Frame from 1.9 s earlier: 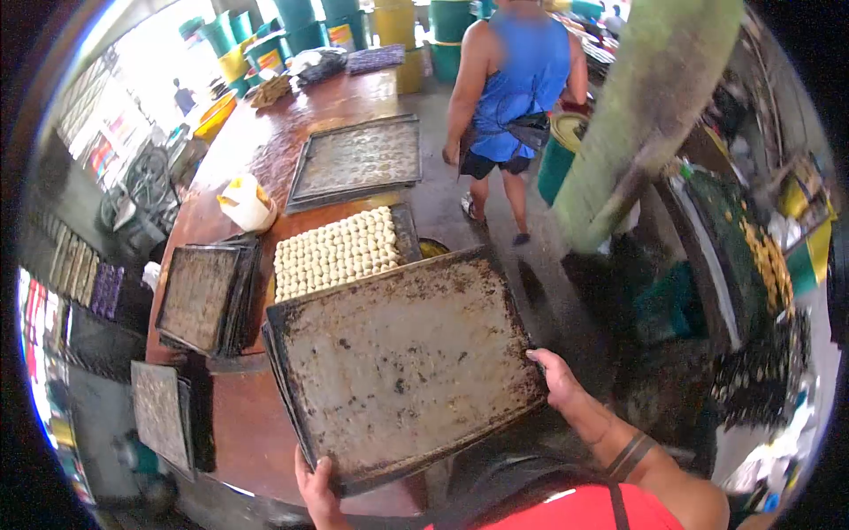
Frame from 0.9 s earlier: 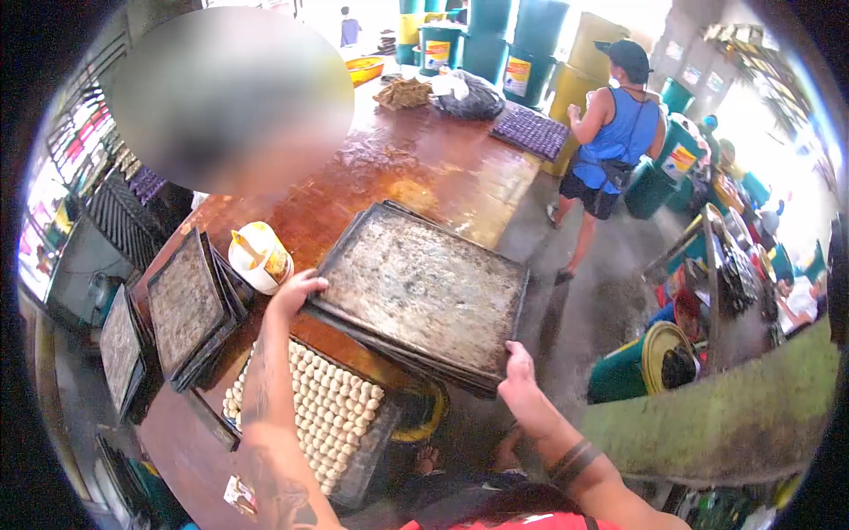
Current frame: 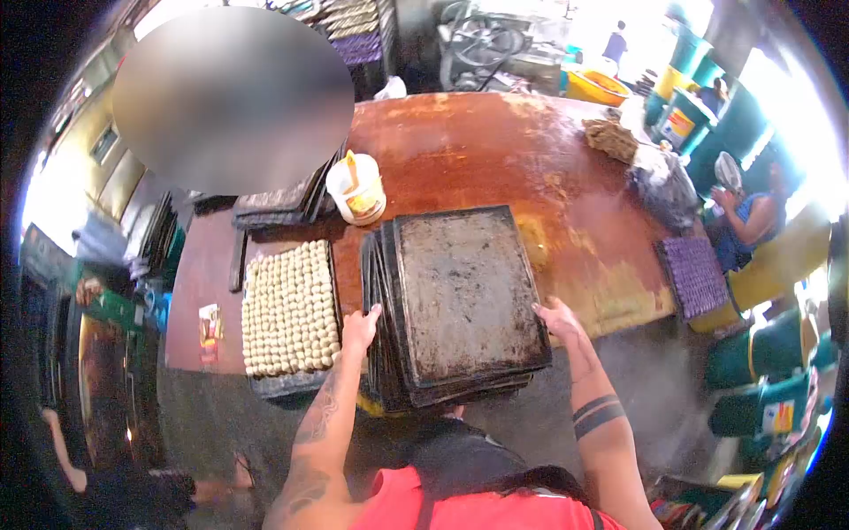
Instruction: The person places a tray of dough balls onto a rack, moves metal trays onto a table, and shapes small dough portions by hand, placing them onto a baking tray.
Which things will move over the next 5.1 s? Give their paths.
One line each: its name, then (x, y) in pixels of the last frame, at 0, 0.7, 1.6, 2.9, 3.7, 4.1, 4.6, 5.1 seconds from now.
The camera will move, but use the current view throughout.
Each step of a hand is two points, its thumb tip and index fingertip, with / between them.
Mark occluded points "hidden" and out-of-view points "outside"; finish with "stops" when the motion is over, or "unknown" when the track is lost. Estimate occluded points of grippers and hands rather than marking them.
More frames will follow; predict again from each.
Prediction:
stack of worn metal baking trays: (462, 299) (467, 265) (446, 270) (459, 255) (458, 260) (454, 258) stops
stack of brownish metal baking trays: (281, 201) (281, 201) (281, 201) (301, 141) stops
tray of white dough balls: (291, 313) (291, 313) (291, 313) (291, 313) (293, 315) (323, 311) (333, 322) (333, 322)
left hand: (382, 308)/(365, 314) (409, 263)/(400, 283) (291, 281)/(282, 280) (307, 154)/(304, 162) (240, 305)/(238, 310) (262, 293)/(262, 301) (255, 310)/(253, 305) (279, 299)/(277, 295)
right hand: (536, 310)/(549, 300) (525, 289)/(520, 279) (518, 296)/(525, 296) (511, 261)/(520, 265) (525, 277)/(537, 281) (521, 283)/(533, 286) stops

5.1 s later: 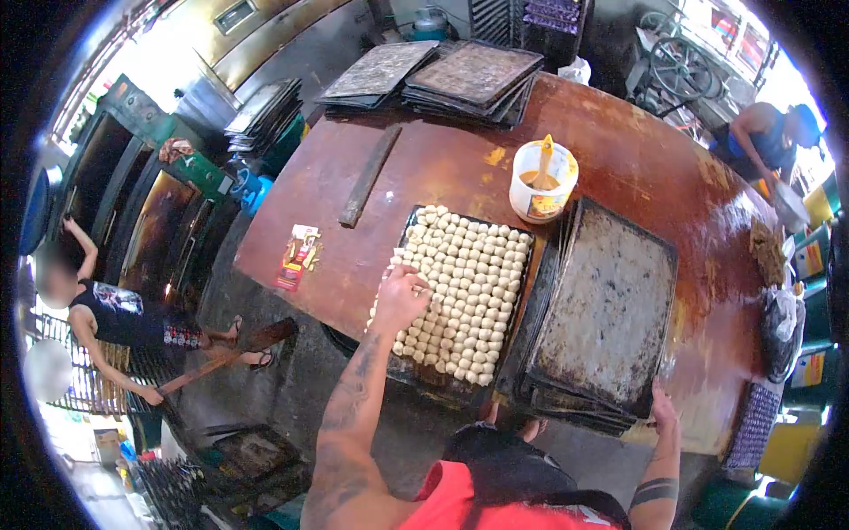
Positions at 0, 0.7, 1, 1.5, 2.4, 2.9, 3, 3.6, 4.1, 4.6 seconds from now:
stack of worn metal baking trays: (601, 311) (597, 310) (592, 312) (591, 309) (591, 313) (601, 327) (602, 330) (604, 349) (601, 343) (594, 342)
red and white snack wrapper: (299, 257) (306, 245) (309, 251) (312, 251) (308, 271) (345, 414) (358, 427) (438, 450) (404, 422) (406, 406)
left hand: (416, 281)/(414, 272) (311, 260)/(308, 244) (298, 253)/(294, 244) (305, 257)/(290, 242) (298, 284)/(292, 278) (342, 422)/(334, 421) (359, 436)/(352, 436) (443, 468)/(435, 469) (400, 439)/(396, 441) (397, 419)/(391, 418)
right hand: (655, 380)/(657, 382) (649, 379)/(651, 387) (648, 382)/(647, 389) (644, 379)/(646, 386) (642, 383)/(645, 389) (650, 392)/(651, 396) (653, 396)/(653, 402) (645, 438)/(652, 428) (634, 430)/(641, 420) (631, 425)/(634, 419)

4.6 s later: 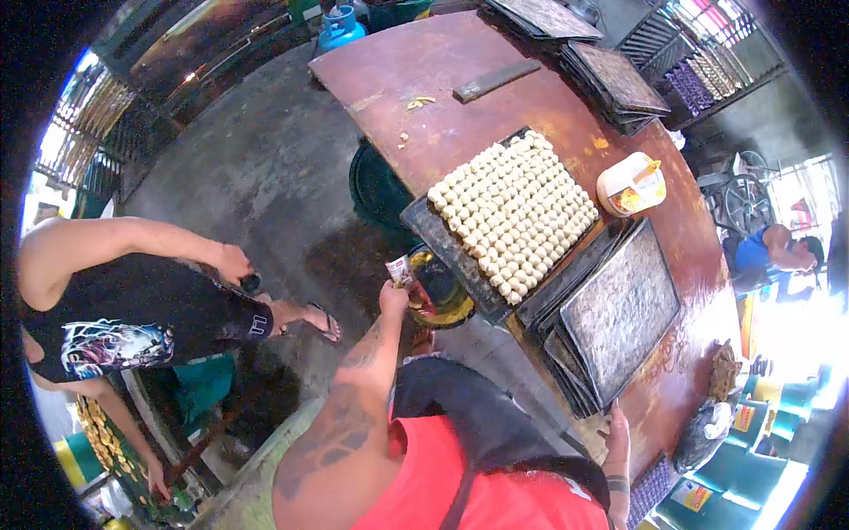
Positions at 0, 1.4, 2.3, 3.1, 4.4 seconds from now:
stack of worn metal baking trays: (618, 315) (618, 309) (632, 302) stops
red and white snack wrapper: (407, 281) (391, 183) stops
left hand: (406, 284)/(398, 282) (341, 401)/(341, 387) (395, 93)/(400, 72) (352, 57)/(339, 48) (440, 53)/(438, 41)
right hand: (617, 401)/(611, 402) (631, 408)/(629, 407) (470, 406)/(465, 414) (437, 393)/(444, 395) (433, 393)/(439, 398)

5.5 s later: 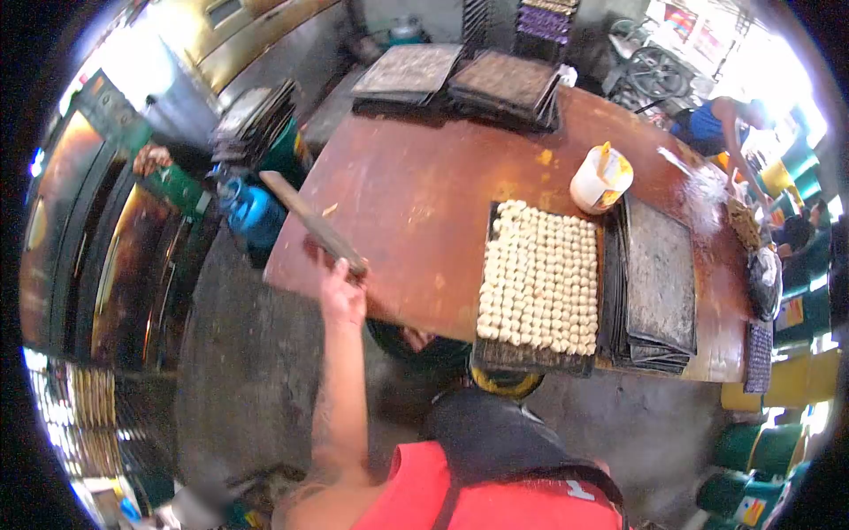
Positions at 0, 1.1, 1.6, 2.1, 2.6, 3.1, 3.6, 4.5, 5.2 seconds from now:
flat dark wooden stick: (313, 223) (415, 340) (435, 335) (435, 335) (435, 335) hidden hidden hidden hidden
left hand: (345, 267)/(335, 251) (434, 380)/(411, 360) (444, 443)/(438, 448) (598, 400)/(587, 386) (562, 424)/(553, 417) (614, 385)/(607, 385) (652, 379)/(646, 379) (666, 420)/(657, 419) (763, 348)/(760, 349)
right hand: (581, 468)/(586, 465) (604, 430)/(604, 426) (619, 453)/(616, 455) (606, 499)/(600, 500) (633, 486)/(628, 486) (648, 483)/(644, 484) (690, 447)/(686, 449) (714, 454)/(710, 453) (710, 435)/(709, 436)

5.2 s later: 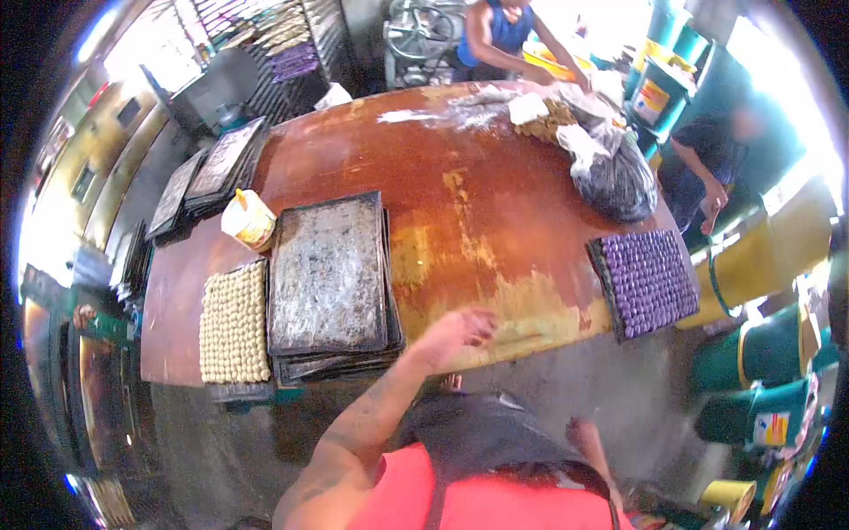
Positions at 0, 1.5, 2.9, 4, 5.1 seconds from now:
left hand: (475, 319)/(491, 316) (699, 388)/(704, 378) (754, 336)/(751, 330) (805, 306)/(804, 303) unknown
right hand: (567, 428)/(571, 428) (635, 489)/(631, 490) (722, 432)/(719, 435) unknown

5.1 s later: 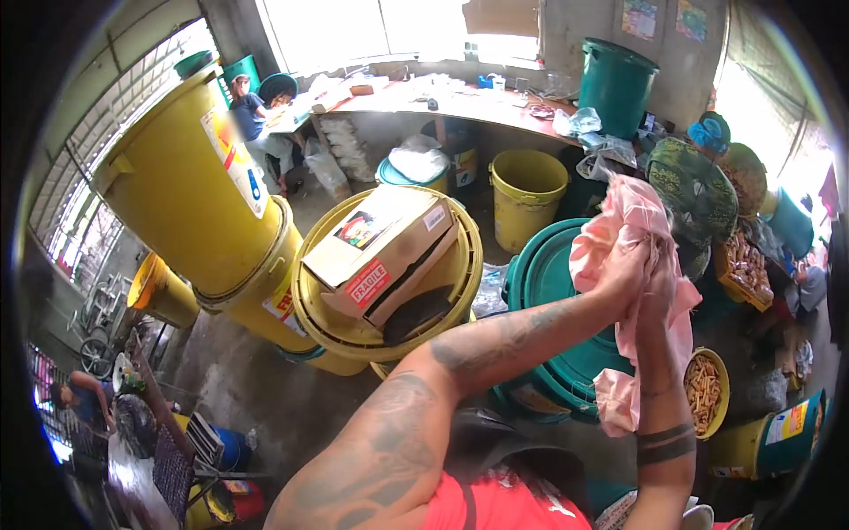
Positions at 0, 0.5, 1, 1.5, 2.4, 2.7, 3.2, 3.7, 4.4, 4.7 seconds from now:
pink cloth: (629, 272) (635, 305) (626, 292) (632, 290) (629, 319) (619, 316) (582, 344) hidden hidden hidden
left hand: (643, 246)/(651, 240) (650, 242)/(652, 253) (641, 275)/(649, 265) (649, 241)/(640, 230) (629, 300)/(632, 290) (550, 323)/(547, 321) (176, 352)/(202, 331) (154, 459)/(158, 439) outside unknown
right hand: (662, 255)/(655, 235) (670, 285)/(661, 266) (654, 243)/(638, 239) (670, 235)/(646, 228) (649, 267)/(643, 263) (633, 262)/(631, 265) (587, 314)/(598, 295) (178, 465)/(170, 453) outside outside

